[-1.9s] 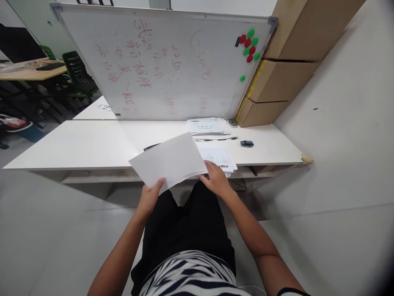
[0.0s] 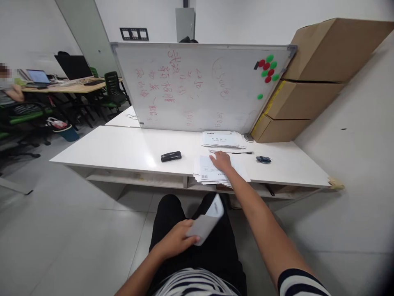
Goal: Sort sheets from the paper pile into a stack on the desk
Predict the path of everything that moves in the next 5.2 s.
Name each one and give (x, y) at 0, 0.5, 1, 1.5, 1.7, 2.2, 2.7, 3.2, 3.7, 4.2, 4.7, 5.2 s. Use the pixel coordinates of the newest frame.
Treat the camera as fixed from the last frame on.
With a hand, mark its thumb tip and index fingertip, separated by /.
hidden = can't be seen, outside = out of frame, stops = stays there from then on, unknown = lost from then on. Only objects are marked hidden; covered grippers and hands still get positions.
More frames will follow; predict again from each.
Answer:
black stapler: (171, 156) (171, 156) (171, 156) (171, 156) (171, 156) (171, 156) (171, 156) (171, 156) (172, 158) (172, 159) (171, 163) (176, 165)
set of plain white sheets: (206, 222) (235, 205) (227, 200) (217, 193) (218, 195) (221, 175) (217, 160) (219, 159) (201, 162) (189, 171) (180, 183) (180, 187)
left hand: (198, 236)/(201, 229) (232, 201)/(233, 196) unknown
right hand: (211, 156)/(214, 155) (211, 156)/(215, 155) (214, 155)/(218, 146) (250, 213)/(246, 193) (240, 206)/(237, 201) (231, 185)/(235, 180) (228, 166)/(229, 164) (229, 170)/(228, 169) (211, 166)/(212, 165) (197, 174)/(198, 174) (185, 192)/(186, 192) (184, 194)/(185, 206)

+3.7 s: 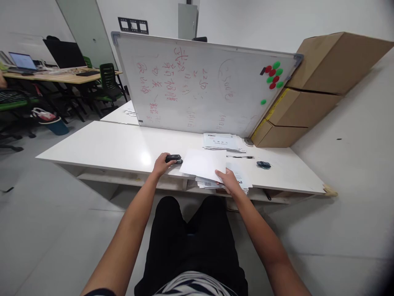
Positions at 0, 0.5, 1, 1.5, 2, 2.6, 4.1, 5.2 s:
black stapler: (173, 159) (174, 160) (173, 164) (177, 167) (175, 163) (175, 166) (178, 167) (177, 161)
set of plain white sheets: (204, 164) (192, 174) (182, 186) (182, 191) (174, 187) (214, 188) (230, 192) (219, 171)
left hand: (175, 160)/(171, 156) (176, 164)/(173, 158) (178, 154)/(173, 161) (183, 155)/(177, 155) (180, 152)/(177, 153) (173, 151)/(176, 161) (176, 158)/(177, 154) (181, 165)/(175, 159)
right hand: (215, 170)/(215, 169) (200, 177)/(201, 177) (188, 197)/(188, 196) (186, 198)/(187, 210) (175, 201)/(176, 212) (226, 205)/(224, 211) (248, 201)/(246, 197) (235, 172)/(240, 168)

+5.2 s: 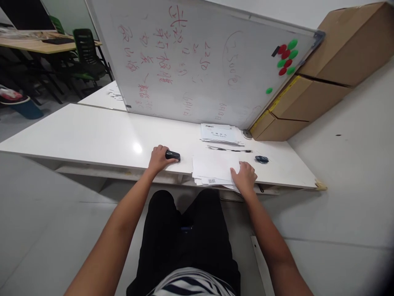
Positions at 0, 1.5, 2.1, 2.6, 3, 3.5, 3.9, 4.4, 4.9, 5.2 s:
black stapler: (171, 155) (170, 153) (170, 153) (170, 153) (170, 153) (170, 153) (167, 150) (164, 153) stops
testing report sheets with pale blue cover: (220, 133) (220, 133) (221, 134) (221, 134) (221, 134) (219, 134) (223, 121) (219, 169) (202, 175) (204, 171)
left hand: (176, 160)/(169, 153) (176, 157)/(167, 150) (176, 157)/(167, 150) (176, 157)/(167, 150) (176, 157)/(167, 150) (176, 157)/(167, 150) (173, 154)/(164, 146) (175, 166)/(179, 159) (178, 181)/(177, 179) (180, 178)/(179, 178)
right hand: (234, 168)/(239, 163) (214, 141)/(217, 140) (211, 142)/(214, 139) (214, 142)/(215, 140) (220, 146)/(215, 139) (221, 144)/(218, 139) (231, 129)/(230, 132) (234, 185)/(227, 186) (235, 188)/(228, 187) (236, 187)/(237, 198)

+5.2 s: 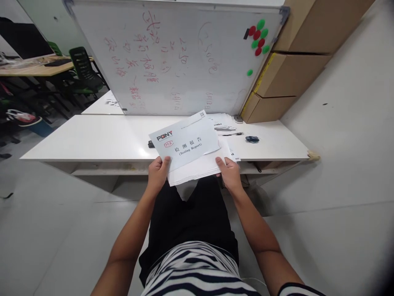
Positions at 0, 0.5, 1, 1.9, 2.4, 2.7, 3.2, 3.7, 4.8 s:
black stapler: (151, 144) (151, 144) (151, 144) (151, 144) (151, 144) (151, 144) (151, 144) (161, 142) (158, 146)
testing report sheets with pale blue cover: (187, 148) (186, 148) (182, 144) (196, 142) (192, 131) (209, 128) (210, 138) (203, 147) (175, 161)
left hand: (169, 157)/(170, 159) (166, 157)/(167, 159) (167, 154)/(168, 154) (179, 143)/(180, 145) (177, 135)/(178, 136) (197, 132)/(194, 128) (202, 139)/(201, 138) (165, 146)/(159, 139) (157, 137)/(160, 142)
right hand: (217, 158)/(221, 169) (215, 165)/(216, 173) (210, 170)/(212, 174) (221, 117)/(221, 121) (214, 134)/(219, 129) (227, 134)/(229, 131) (226, 138)/(224, 138) (217, 148)/(217, 147) (188, 160)/(189, 158)

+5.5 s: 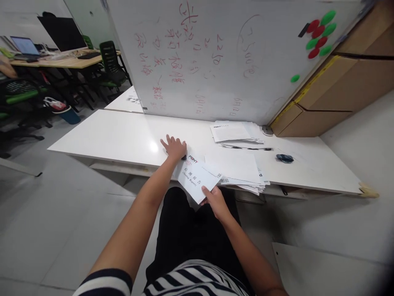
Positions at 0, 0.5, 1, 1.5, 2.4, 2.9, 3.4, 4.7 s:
testing report sheets with pale blue cover: (197, 177) (199, 178) (231, 173) (239, 175) (236, 169) (234, 169) (228, 164) (228, 164)
left hand: (184, 142)/(180, 141) (177, 140)/(174, 134) (179, 150)/(174, 147) (181, 152)/(173, 149) stops
right hand: (202, 186)/(202, 186) (211, 187)/(209, 185) (252, 190)/(247, 186) (260, 191)/(256, 187) (255, 172)/(259, 164) (241, 173)/(240, 167) (226, 140)/(225, 133) (227, 137)/(227, 140)

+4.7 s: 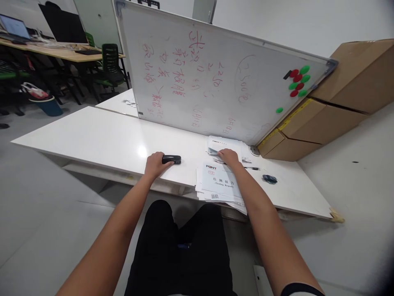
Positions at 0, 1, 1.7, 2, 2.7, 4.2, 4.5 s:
black stapler: (171, 160) (171, 159) (172, 159) (171, 159) (171, 159) (175, 171) hidden
set of white sheets with printed text: (224, 147) (223, 147) (223, 147) (223, 148) (224, 149) (216, 212) (190, 198)
left hand: (173, 161)/(165, 160) (173, 161)/(165, 160) (173, 161)/(165, 160) (173, 161)/(165, 160) (172, 162)/(165, 160) (203, 198)/(199, 190) (188, 197)/(188, 180)
right hand: (220, 152)/(219, 155) (218, 154)/(220, 155) (223, 157)/(221, 155) (223, 157)/(221, 152) (223, 153)/(222, 151) (242, 211)/(235, 194) (212, 207)/(208, 192)

